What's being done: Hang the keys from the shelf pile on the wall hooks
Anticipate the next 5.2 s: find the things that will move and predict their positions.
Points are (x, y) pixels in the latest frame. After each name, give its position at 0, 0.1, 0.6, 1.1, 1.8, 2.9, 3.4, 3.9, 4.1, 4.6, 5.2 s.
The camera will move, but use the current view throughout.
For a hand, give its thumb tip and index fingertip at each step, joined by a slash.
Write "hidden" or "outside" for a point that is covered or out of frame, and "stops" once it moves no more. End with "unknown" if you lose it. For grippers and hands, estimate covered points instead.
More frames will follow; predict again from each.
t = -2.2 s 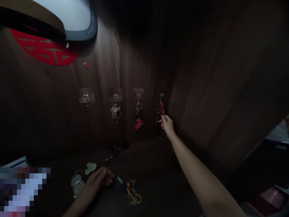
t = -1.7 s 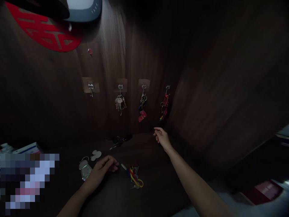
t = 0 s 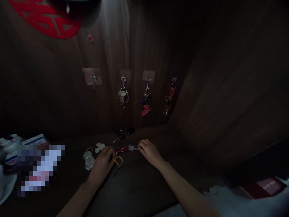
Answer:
key with yellow cord loop: (117, 161) (116, 161) (115, 153) (115, 151) (124, 155) (150, 141) (177, 109) (175, 96) (172, 96) (172, 96) (170, 98)
keys with red cord loop: (128, 148) (130, 147) (141, 139) (139, 139) (146, 139) stops
left hand: (116, 156)/(115, 159) (114, 155)/(115, 157) (109, 152)/(112, 154) (114, 153)/(113, 149) (123, 156)/(125, 156) (119, 151)/(121, 148) (120, 151)/(120, 148) (120, 151)/(120, 147) (120, 151)/(121, 148) stops
right hand: (138, 148)/(138, 151) (140, 146)/(140, 148) (151, 140)/(150, 142) (145, 142)/(141, 140) (129, 155)/(128, 157) (150, 133)/(148, 136) (179, 106)/(176, 103) (177, 87)/(175, 86) (172, 87)/(171, 87) (170, 93)/(176, 91) (163, 112)/(169, 110)

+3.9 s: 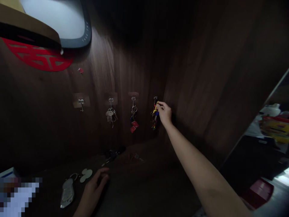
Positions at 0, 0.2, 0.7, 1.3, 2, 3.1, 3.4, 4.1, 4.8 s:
keys with red cord loop: (135, 157) (135, 157) (135, 157) (135, 157) (135, 157) (112, 179) (112, 179) (103, 183) (126, 165)
left hand: (108, 175)/(109, 171) (109, 175)/(109, 171) (109, 176)/(110, 172) (108, 177)/(110, 174) (108, 178)/(110, 175) (112, 184)/(115, 175) (109, 178)/(111, 181) (101, 178)/(103, 177) (105, 177)/(108, 175)
right hand: (157, 105)/(156, 103) (154, 105)/(153, 104) (153, 110)/(158, 108) (150, 127)/(154, 125) (140, 154)/(138, 150) (119, 178)/(113, 175) (117, 182)/(110, 172) (108, 184)/(105, 183) (127, 156)/(128, 160)

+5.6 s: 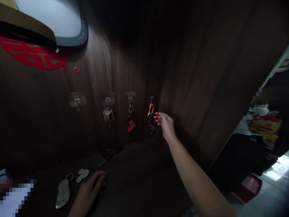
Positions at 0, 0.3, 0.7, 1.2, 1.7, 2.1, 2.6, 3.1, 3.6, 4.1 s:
keys with red cord loop: (154, 123) (155, 114) (153, 113) stops
black-headed key on ring: (106, 155) (106, 155) (106, 155) (106, 155) (106, 155) (106, 155) (103, 162) (99, 171) (95, 178) (93, 170)
blue keys with black fob: (114, 153) (114, 153) (114, 153) (114, 153) (114, 153) (114, 153) (106, 157) (106, 171) (118, 164) (120, 164)
left hand: (104, 176)/(106, 176) (105, 175)/(106, 175) (105, 174)/(106, 175) (104, 175)/(106, 176) (103, 178)/(106, 180) (102, 181)/(105, 182) (99, 179)/(104, 179) (93, 178)/(99, 167) (83, 187)/(93, 171) (90, 181)/(94, 173)
right hand: (159, 114)/(156, 114) (155, 105)/(155, 104) (151, 104)/(152, 104) (149, 114)/(153, 113) (144, 129)/(145, 128) (125, 152)/(123, 150) (106, 161)/(103, 152) (110, 180)/(99, 183) (122, 164)/(116, 166) (124, 161)/(119, 164)

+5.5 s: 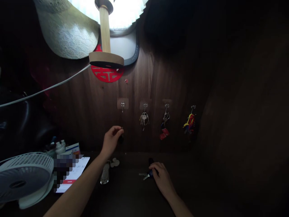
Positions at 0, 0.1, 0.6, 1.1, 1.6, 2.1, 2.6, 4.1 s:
black-headed key on ring: (121, 138) (122, 131) (122, 125) (123, 126) (122, 123) stops
blue keys with black fob: (149, 170) (150, 170) (150, 170) (150, 170) (149, 169) (145, 175) (142, 172) (131, 162)
left hand: (123, 130)/(122, 130) (123, 122)/(121, 121) (123, 114)/(119, 115) (122, 122)/(120, 123) (132, 155)/(133, 153) (139, 173)/(145, 166) (140, 170)/(140, 172) (131, 157)/(133, 164)
right hand: (154, 169)/(149, 170) (154, 169)/(149, 170) (154, 169)/(149, 170) (155, 168)/(150, 166) (156, 168)/(151, 163) (151, 172)/(143, 166) (147, 175)/(143, 168) (142, 170)/(141, 175)

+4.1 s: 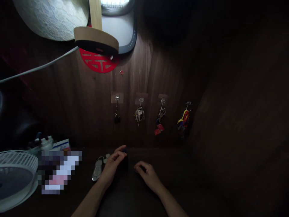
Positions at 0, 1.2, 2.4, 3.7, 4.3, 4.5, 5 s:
blue keys with black fob: (125, 158) (113, 133) (115, 115) (117, 116) stops
silver fob with Mickey-shaped tag: (98, 168) (98, 168) (98, 168) (98, 166) (113, 178) (120, 181) (121, 177)
left hand: (125, 153)/(127, 160) (114, 126)/(114, 128) (118, 118)/(114, 109) (101, 167)/(99, 157) (108, 187)/(117, 170) (116, 190)/(123, 172) (117, 183)/(122, 172)
right hand: (136, 166)/(134, 170) (136, 169)/(134, 174) (136, 168)/(134, 173) (133, 169)/(132, 174) (133, 172)/(130, 175) (131, 178)/(126, 179) (127, 189)/(125, 185)

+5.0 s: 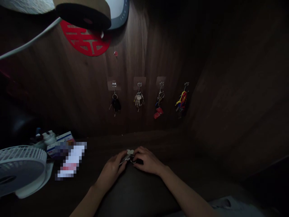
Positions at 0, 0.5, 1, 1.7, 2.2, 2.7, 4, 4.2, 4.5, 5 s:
silver fob with Mickey-shaped tag: (128, 157) (128, 154) (131, 158) (127, 158) (120, 155) (120, 154) (115, 106) (113, 108) (115, 109) (115, 109)
left hand: (125, 162)/(129, 153) (123, 158)/(126, 154) (125, 158)/(128, 153) (132, 162)/(129, 154) (122, 151)/(122, 151) (118, 142)/(119, 142) (114, 91)/(114, 93) (113, 93)/(114, 94) (113, 97)/(113, 95) (112, 107)/(113, 101)
right hand: (134, 166)/(132, 163) (133, 157)/(132, 159) (136, 148)/(136, 148) (133, 153)/(131, 146) (133, 155)/(128, 141) (133, 150)/(129, 150) (134, 152)/(130, 154) stops

